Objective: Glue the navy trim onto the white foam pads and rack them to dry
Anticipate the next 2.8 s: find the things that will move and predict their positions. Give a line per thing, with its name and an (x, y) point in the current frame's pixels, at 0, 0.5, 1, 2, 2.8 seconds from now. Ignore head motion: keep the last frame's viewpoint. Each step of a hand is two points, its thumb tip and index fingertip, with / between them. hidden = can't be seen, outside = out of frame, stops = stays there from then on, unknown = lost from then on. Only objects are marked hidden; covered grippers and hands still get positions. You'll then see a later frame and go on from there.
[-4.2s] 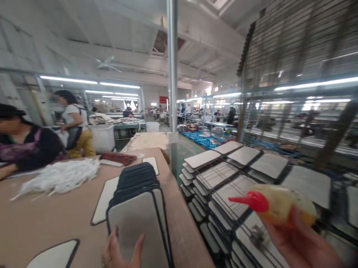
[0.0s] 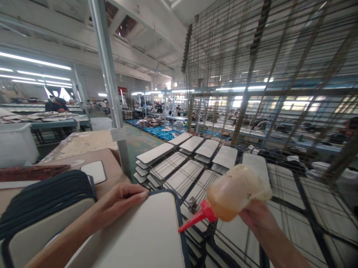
glue squeeze bottle with red nozzle: (235, 193) (198, 193) (190, 198) (205, 200) (193, 176)
white foam pad with navy trim: (137, 240) (91, 253) (80, 256) (87, 247) (123, 223)
left hand: (149, 194)/(143, 208) (113, 196)/(111, 212) (105, 197)/(102, 213) (99, 202)/(100, 206) (106, 206)/(113, 208)
right hand: (240, 199)/(241, 181) (200, 196)/(204, 186) (192, 202)/(199, 195) (207, 207)/(212, 187) (194, 178)/(203, 164)

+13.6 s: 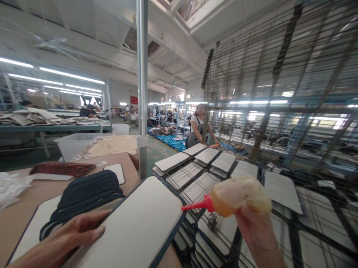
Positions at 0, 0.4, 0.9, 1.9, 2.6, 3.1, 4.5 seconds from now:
glue squeeze bottle with red nozzle: (237, 196) (239, 197) (238, 200) (246, 207) (237, 212) (236, 217) hidden
white foam pad with navy trim: hidden (146, 223) (149, 221) (161, 218) (154, 221) (155, 224) (159, 208)
right hand: (241, 200)/(244, 184) (242, 200)/(247, 190) (241, 202)/(247, 192) (249, 209)/(255, 192) (242, 217)/(247, 195) (239, 221)/(244, 196) unknown

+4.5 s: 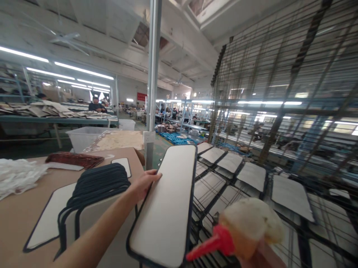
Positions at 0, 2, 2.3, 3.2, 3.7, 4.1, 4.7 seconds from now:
glue squeeze bottle with red nozzle: hidden (226, 188) (228, 195) (243, 237) (235, 234) (223, 232) (237, 220)
white foam pad with navy trim: (167, 203) (182, 211) (181, 209) (192, 200) (194, 204) (190, 205) (193, 210)
left hand: (166, 177)/(165, 175) (168, 198)/(173, 189) (170, 202)/(176, 189) (182, 191)/(185, 182) (183, 193)/(187, 182) (183, 196)/(189, 183) (184, 199)/(192, 187)

